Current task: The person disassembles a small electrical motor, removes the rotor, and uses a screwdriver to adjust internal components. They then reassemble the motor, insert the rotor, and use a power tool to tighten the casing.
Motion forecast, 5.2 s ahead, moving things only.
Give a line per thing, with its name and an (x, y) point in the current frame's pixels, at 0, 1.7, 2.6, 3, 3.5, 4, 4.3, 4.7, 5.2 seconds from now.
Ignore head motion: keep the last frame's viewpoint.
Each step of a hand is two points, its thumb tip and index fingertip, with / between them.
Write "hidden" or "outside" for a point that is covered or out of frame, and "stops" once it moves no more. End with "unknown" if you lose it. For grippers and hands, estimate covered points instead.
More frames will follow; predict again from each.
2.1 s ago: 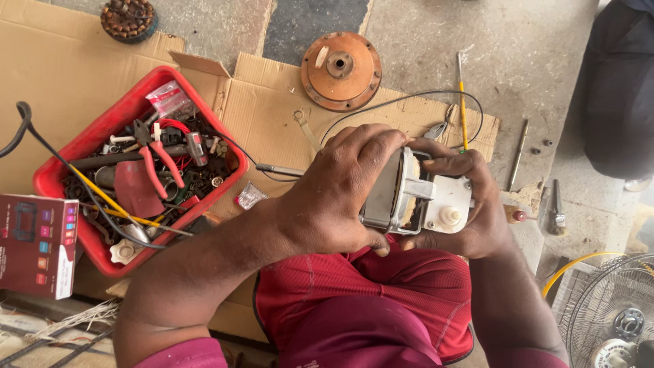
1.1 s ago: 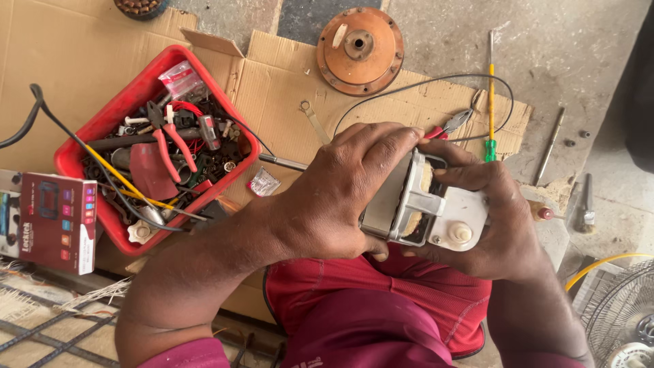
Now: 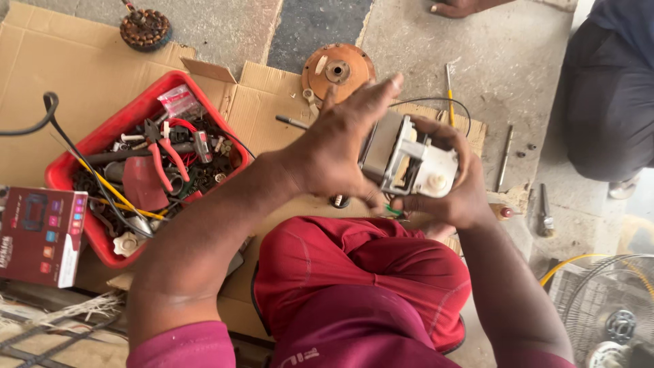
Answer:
fan motor with white gearbox and black stem: (401, 155) (414, 96) (379, 190) (384, 193) (387, 197) (399, 192) (404, 192) (409, 192) (412, 185)
right hand: (398, 206)/(419, 128) (455, 79)/(439, 68) (469, 206)/(402, 143) (489, 194)/(406, 148) (471, 192)/(396, 150) (513, 179)/(414, 148) (508, 187)/(417, 143) (512, 184)/(421, 151) (511, 163)/(423, 141)

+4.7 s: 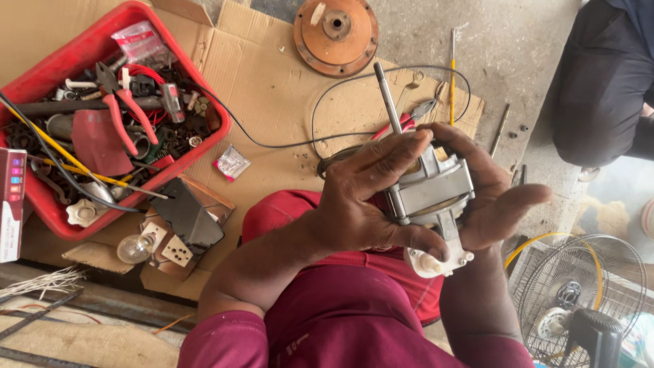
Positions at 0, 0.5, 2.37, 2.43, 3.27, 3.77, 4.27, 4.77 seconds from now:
fan motor with white gearbox and black stem: (433, 191) (436, 183) (392, 169) (396, 166) (364, 180) (397, 135) (429, 117) (424, 125)
pliers with dark red handles: (409, 119) (409, 119) (409, 119) (409, 119) (420, 131) (593, 147) (529, 178) (488, 169)
left hand: (432, 262)/(419, 143) (413, 269)/(423, 120) (408, 214)/(405, 104) (411, 215)/(413, 107) (381, 219)/(376, 111) (417, 120)/(412, 44) (461, 87)/(461, 65) (459, 96)/(462, 69)
right hand: (554, 196)/(441, 141) (552, 170)/(445, 130) (423, 123)/(432, 124) (406, 124)/(424, 123) (412, 134)/(409, 131) (602, 193)/(546, 175) (551, 234)/(510, 169) (503, 209)/(481, 157)

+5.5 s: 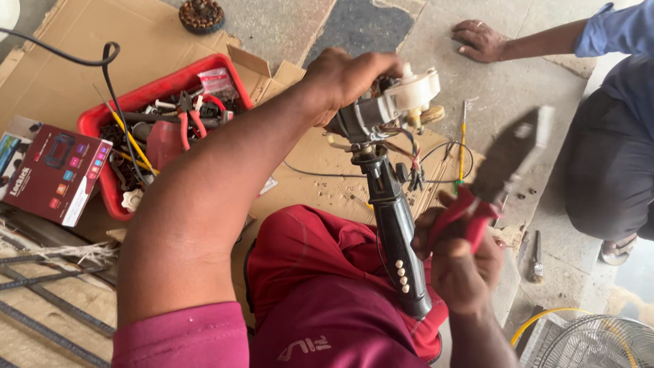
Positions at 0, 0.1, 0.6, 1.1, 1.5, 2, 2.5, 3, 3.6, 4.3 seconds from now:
fan motor with white gearbox and black stem: (370, 110) (371, 113) (371, 116) (366, 116) (369, 119) (374, 124) (377, 129) (367, 125) (365, 118) (367, 124)
pliers with dark red handles: (483, 194) (487, 194) (484, 137) (513, 123) (448, 68) (431, 76) (453, 87) (400, 208) (376, 215) (367, 181)
left hand: (397, 69)/(379, 86) (399, 71)/(377, 89) (402, 79)/(389, 95) (393, 78)/(380, 87) (399, 65)/(384, 83) (404, 74)/(387, 87) (410, 86)/(385, 103) (394, 79)/(377, 91) (391, 79)/(376, 81) (393, 81)/(381, 96)
right hand: (450, 237)/(453, 195) (431, 232)/(445, 195) (412, 150)/(444, 148) (455, 140)/(479, 132) (416, 116)/(458, 95) (418, 134)/(463, 94) (444, 125)/(478, 99) (391, 233)/(396, 218) (375, 235)/(376, 230) (442, 209)/(423, 177)

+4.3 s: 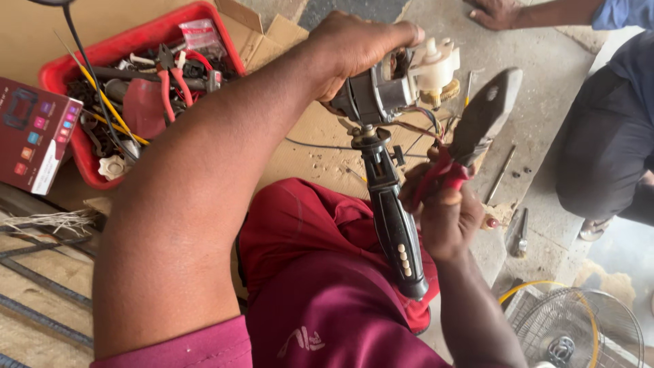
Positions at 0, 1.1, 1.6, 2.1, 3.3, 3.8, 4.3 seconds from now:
fan motor with white gearbox and black stem: (378, 90) (380, 97) (405, 41) (389, 110) (411, 149) (410, 146) (414, 127)
pliers with dark red handles: hidden (491, 179) (444, 169) (425, 178) hidden hidden hidden
left hand: (413, 40)/(395, 58) (412, 46)/(394, 68) (418, 17)/(406, 14) (407, 126)/(372, 64) (387, 199)/(414, 96) (386, 198)/(407, 95) (385, 186)/(410, 80)
right hand: (457, 189)/(436, 153) (480, 207)/(470, 190) (426, 192)/(432, 189) (455, 170)/(446, 156) (408, 198)/(437, 122) (404, 197)/(432, 115) (405, 178)/(438, 99)

